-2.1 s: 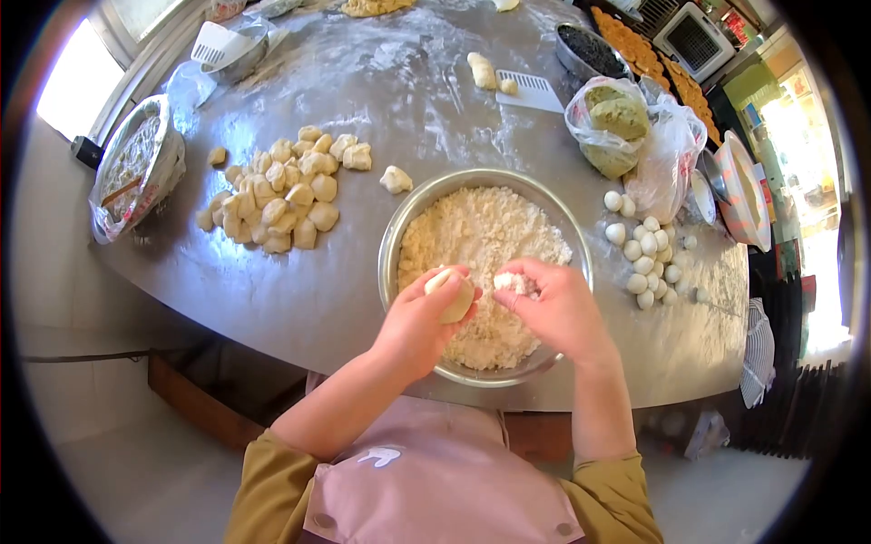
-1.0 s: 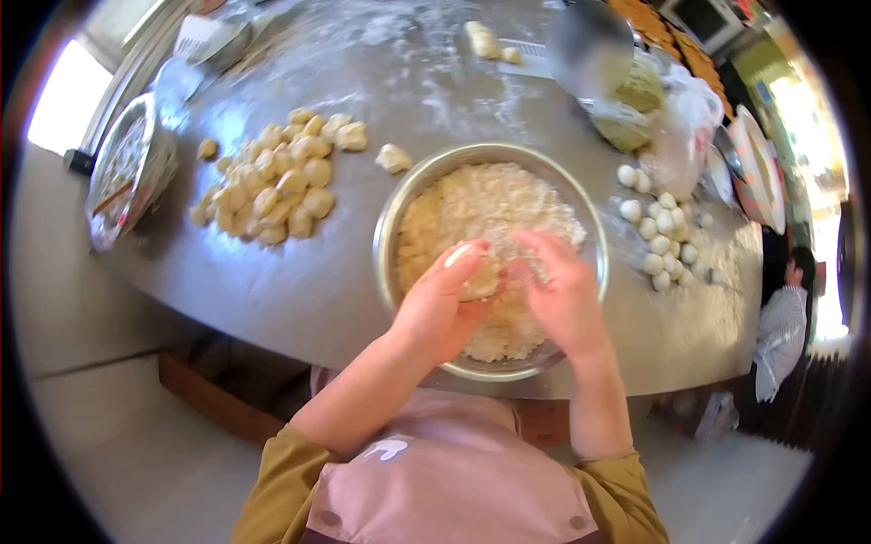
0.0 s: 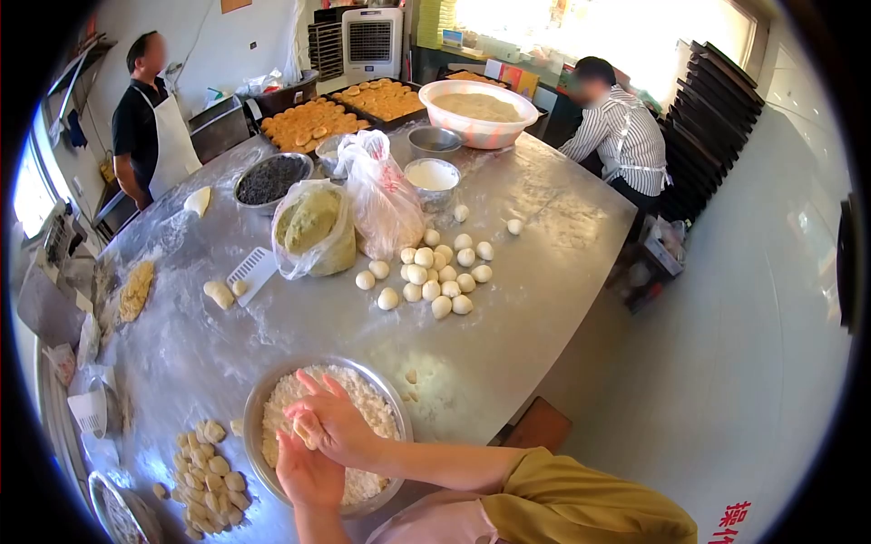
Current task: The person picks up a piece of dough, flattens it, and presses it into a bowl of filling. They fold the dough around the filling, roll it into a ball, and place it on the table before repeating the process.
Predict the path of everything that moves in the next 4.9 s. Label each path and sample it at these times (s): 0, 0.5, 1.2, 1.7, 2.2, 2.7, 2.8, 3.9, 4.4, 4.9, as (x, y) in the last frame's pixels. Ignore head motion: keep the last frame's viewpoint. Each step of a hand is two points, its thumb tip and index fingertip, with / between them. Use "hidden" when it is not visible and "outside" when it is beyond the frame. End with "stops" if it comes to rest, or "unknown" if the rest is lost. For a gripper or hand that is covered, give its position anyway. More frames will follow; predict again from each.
pale dough piece: (306, 428) hidden hidden hidden hidden (236, 472) (245, 466) (249, 459) (332, 373) hidden
left hand: (282, 431)/(305, 405) (296, 437)/(301, 413) (262, 455)/(261, 417) (243, 440)/(273, 403) (208, 445)/(240, 456) (229, 460)/(245, 441) (203, 469)/(225, 440) (214, 454)/(238, 431) (216, 469)/(191, 464) (202, 521)/(191, 518)
right hand: (297, 418)/(293, 413) (294, 449)/(280, 431) (253, 429)/(250, 428) (254, 410)/(253, 373) (237, 453)/(231, 401) (243, 472)/(244, 459) (247, 457)/(253, 450) (244, 453)/(253, 450) (332, 352)/(329, 372) (341, 348)/(338, 345)

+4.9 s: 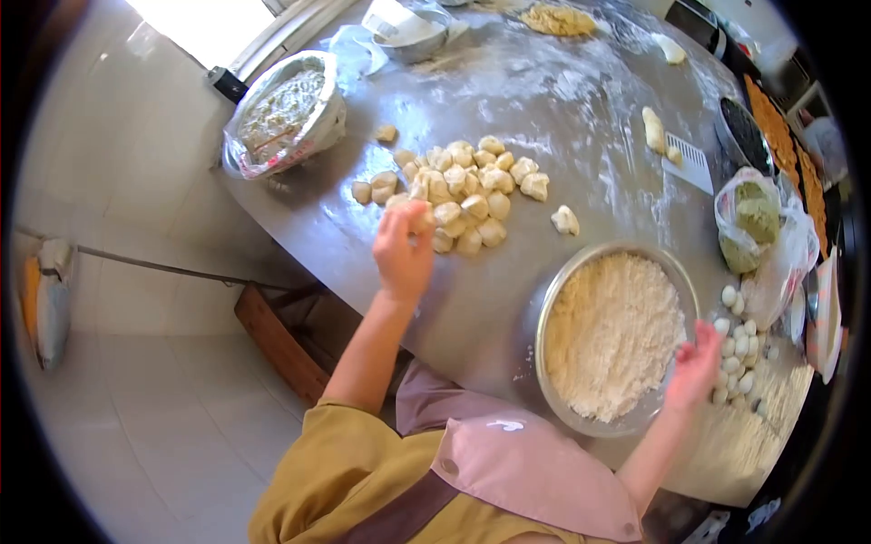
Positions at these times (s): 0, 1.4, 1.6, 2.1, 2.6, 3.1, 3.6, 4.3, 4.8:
pale dough piece: (421, 218) hidden hidden (499, 325) (609, 340) (614, 333) (607, 326) (633, 339) (641, 334)
clump of white crumbly filling: hidden hidden hidden (599, 379) (657, 346) (631, 330) hidden hidden hidden
left hand: (428, 223)/(424, 208) (521, 318)/(526, 279) (523, 318)/(521, 271) (508, 317)/(502, 313) (618, 323)/(624, 322) (611, 309)/(624, 309) (609, 296)/(621, 301) (631, 347)/(641, 327) (643, 339)/(655, 333)
right hand: (720, 337)/(709, 322) (638, 297)/(649, 269) (621, 297)/(627, 274) (598, 386)/(602, 370) (650, 354)/(652, 341) (630, 338)/(631, 321) (653, 331)/(662, 311) (644, 359)/(641, 319) (665, 336)/(657, 322)

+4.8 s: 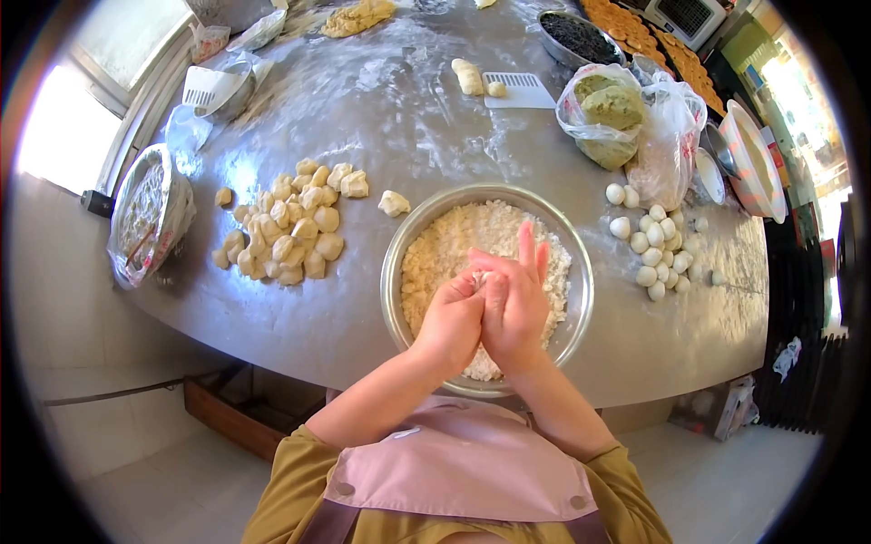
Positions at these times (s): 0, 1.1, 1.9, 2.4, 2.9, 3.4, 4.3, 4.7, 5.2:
pale dough piece: (480, 280) hidden (454, 291) (461, 279) (468, 287) (660, 236) hidden hidden hidden
left hand: (492, 283)/(509, 270) (490, 249)/(515, 229) (413, 244)/(479, 244) (405, 240)/(471, 236) (437, 239)/(489, 257) (266, 251)/(261, 238) (378, 309)/(376, 304) (385, 326)/(379, 291) (365, 343)/(362, 336)
right hand: (498, 272)/(488, 261) (527, 233)/(534, 187) (472, 295)/(451, 275) (476, 269)/(465, 266) (503, 263)/(457, 273) (681, 235)/(651, 222) (552, 253)/(550, 247) (515, 346)/(521, 320) (476, 364)/(476, 351)

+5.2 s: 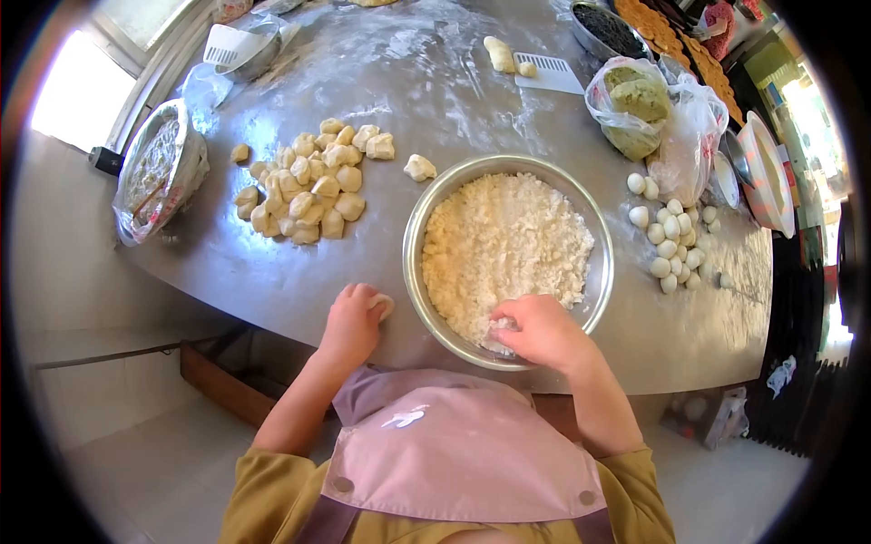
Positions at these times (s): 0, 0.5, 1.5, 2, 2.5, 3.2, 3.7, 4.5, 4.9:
pale dough piece: (381, 306) (499, 269) (511, 254) (520, 257) (525, 262) hidden hidden (504, 254) (511, 261)
clump of white crumbly filling: (501, 326) (521, 247) hidden hidden hidden hidden hidden hidden hidden
left hand: (381, 307)/(378, 300) (486, 240)/(505, 245) (502, 232)/(522, 233) (518, 264)/(536, 249) (532, 255)/(543, 246) (557, 266)/(567, 231) (548, 243)/(565, 226) (497, 212)/(534, 228) (514, 222)/(533, 212)
right hand: (497, 334)/(497, 321) (513, 259)/(518, 235) (502, 286)/(531, 221) (529, 268)/(523, 244) (543, 252)/(533, 248) (556, 239)/(526, 221) (591, 217)/(587, 181) (529, 245)/(494, 247) (546, 247)/(507, 245)

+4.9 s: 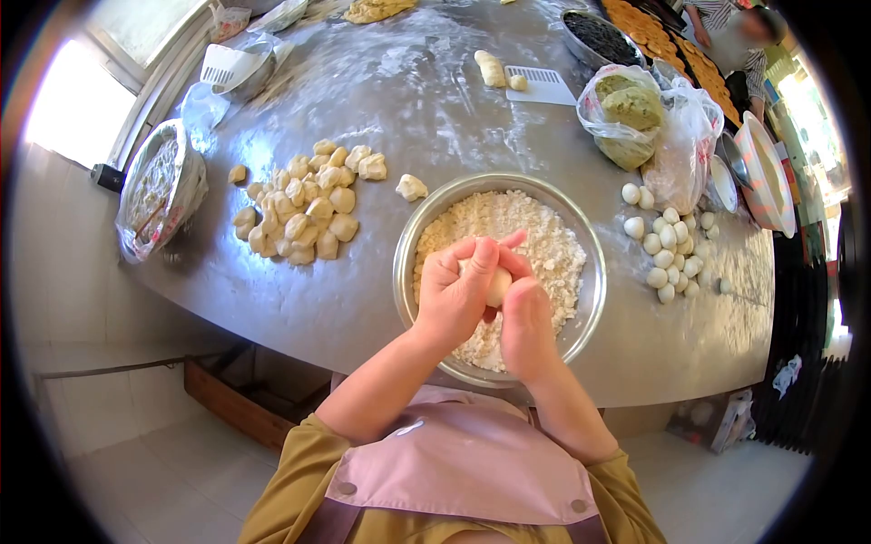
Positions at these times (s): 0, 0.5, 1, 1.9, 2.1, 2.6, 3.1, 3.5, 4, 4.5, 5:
pale dough piece: hidden hidden hidden (266, 262) (365, 294) (363, 304) (361, 316) (359, 325) (498, 294) (488, 268) (496, 274)
clump of white crumbly filling: hidden hidden hidden hidden hidden hidden hidden (510, 353) (508, 273) hidden hidden
left hand: (492, 248)/(517, 234) (449, 228)/(516, 233) (486, 243)/(515, 235) (276, 266)/(257, 254) (372, 305)/(362, 277) (384, 291)/(385, 282) (390, 302)/(363, 263) (357, 325)/(350, 318) (486, 262)/(508, 267) (488, 256)/(505, 250) (495, 252)/(509, 249)
right hand: (525, 271)/(489, 268) (533, 264)/(490, 270) (527, 266)/(492, 262) (626, 235)/(611, 225) (604, 235)/(591, 225) (500, 302)/(496, 276) (477, 359)/(467, 334) (511, 359)/(505, 347) (505, 284)/(504, 263) (502, 278)/(500, 258) (502, 297)/(528, 236)

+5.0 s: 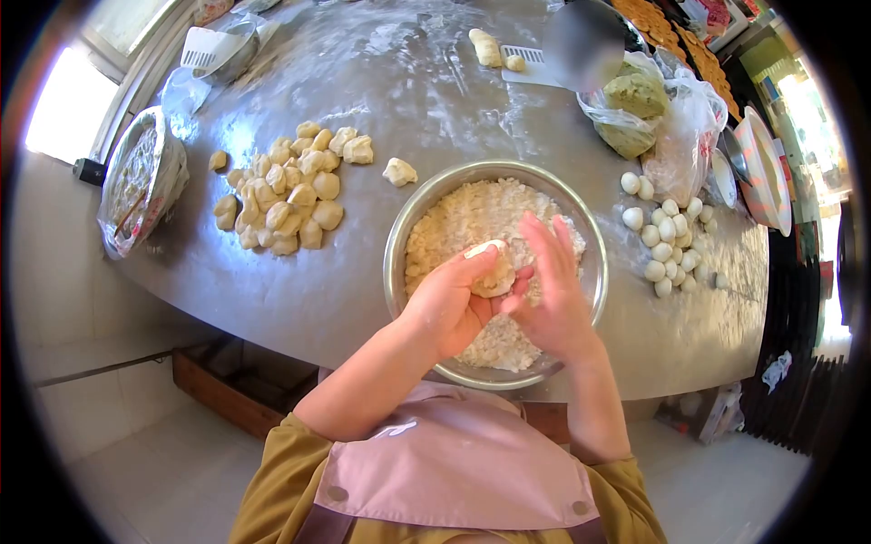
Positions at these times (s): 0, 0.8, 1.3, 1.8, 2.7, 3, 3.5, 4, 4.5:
pale dough piece: (491, 271) (509, 285) (537, 261) (517, 286) (482, 257) (485, 289) (493, 282) (496, 300) (510, 286)
left hand: (491, 247)/(506, 243) (508, 273)/(527, 254) (523, 276)/(532, 233) (471, 287)/(509, 207) (428, 206)/(487, 222) (472, 236)/(515, 250) (456, 235)/(519, 240) (490, 258)/(525, 242) (501, 248)/(533, 247)
right hand: (499, 298)/(528, 230) (519, 283)/(512, 255) (581, 244)/(548, 221) (541, 244)/(516, 260) (490, 281)/(499, 230) (512, 281)/(479, 260) (524, 277)/(493, 263) (535, 273)/(479, 275) (523, 274)/(502, 277)

